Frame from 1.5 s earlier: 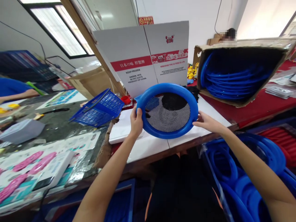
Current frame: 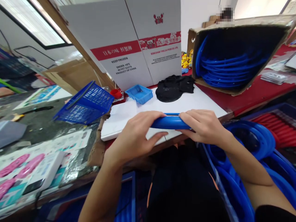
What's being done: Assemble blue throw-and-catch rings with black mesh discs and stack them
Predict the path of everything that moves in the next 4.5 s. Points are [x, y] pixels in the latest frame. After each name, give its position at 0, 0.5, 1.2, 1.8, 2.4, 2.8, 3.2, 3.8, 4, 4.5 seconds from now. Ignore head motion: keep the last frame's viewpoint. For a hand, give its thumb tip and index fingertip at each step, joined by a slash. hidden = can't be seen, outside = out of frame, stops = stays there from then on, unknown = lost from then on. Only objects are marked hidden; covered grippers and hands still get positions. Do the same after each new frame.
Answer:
blue ring with black mesh center: [170, 121] [167, 122] [176, 125] [176, 133] [177, 130] [174, 131] [176, 139] [175, 129] [178, 126] [177, 124]
left hand: [166, 129]/[170, 115] [165, 130]/[169, 118] [163, 137]/[163, 123] [162, 147]/[166, 132] [157, 143]/[163, 132] [152, 146]/[159, 134] [157, 151]/[168, 142] [161, 148]/[171, 134] [163, 145]/[173, 132] [164, 141]/[175, 130]
right hand: [177, 127]/[178, 118] [175, 129]/[173, 120] [181, 140]/[182, 129] [189, 147]/[192, 135] [184, 142]/[187, 137] [181, 144]/[184, 136] [189, 151]/[187, 143] [183, 142]/[183, 134] [186, 141]/[185, 133] [185, 140]/[182, 132]

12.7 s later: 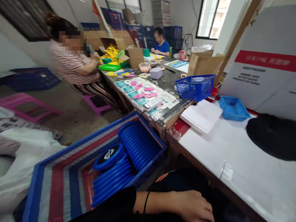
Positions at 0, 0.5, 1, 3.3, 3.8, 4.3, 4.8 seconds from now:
left hand: outside [237, 192]/[242, 189] [232, 189]/[239, 191] [251, 178]/[238, 172] unknown

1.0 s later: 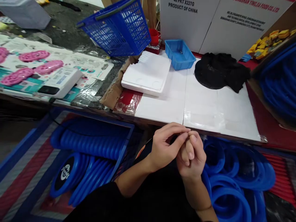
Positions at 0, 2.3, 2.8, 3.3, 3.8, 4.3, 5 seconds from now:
thin blue plastic ring: hidden hidden hidden hidden outside outside [195, 106]
left hand: [186, 134]/[191, 132] [199, 116]/[190, 116] unknown

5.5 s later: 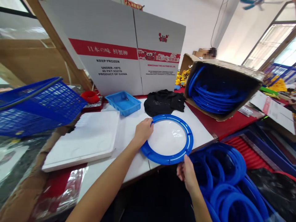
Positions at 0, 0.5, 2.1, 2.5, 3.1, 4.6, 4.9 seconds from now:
thin blue plastic ring: [167, 139] [166, 113] [174, 106] stops
wide blue plastic ring: hidden hidden [231, 180] [214, 161] [163, 150] [155, 142] [156, 144]
left hand: [152, 123]/[153, 121] [143, 116]/[142, 113] [157, 121]/[156, 120] [151, 114]/[157, 119] [151, 126]/[149, 120] [139, 123]/[145, 118] [145, 122]/[147, 119]
right hand: [186, 156]/[181, 166] [181, 127]/[180, 133] [240, 184]/[244, 178] [214, 206]/[212, 207] [181, 140]/[177, 138] [160, 113]/[159, 114] [163, 103]/[162, 103]

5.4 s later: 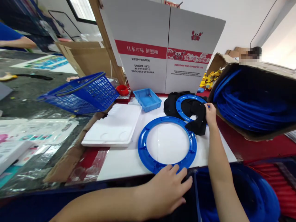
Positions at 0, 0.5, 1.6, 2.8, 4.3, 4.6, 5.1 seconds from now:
wide blue plastic ring: [167, 145] [178, 150] [164, 151] [166, 154] stops
black mesh disc with white logo: [197, 119] [198, 120] [187, 131] [160, 130] [167, 149] stops
left hand: [184, 200]/[193, 176] [154, 173]/[179, 169] [156, 125]/[166, 117] unknown
right hand: [204, 103]/[204, 106] [198, 106]/[197, 107] [188, 114]/[188, 111] [175, 120]/[173, 120] [178, 131]/[184, 130] [179, 131]/[185, 129] [172, 129]/[170, 130]

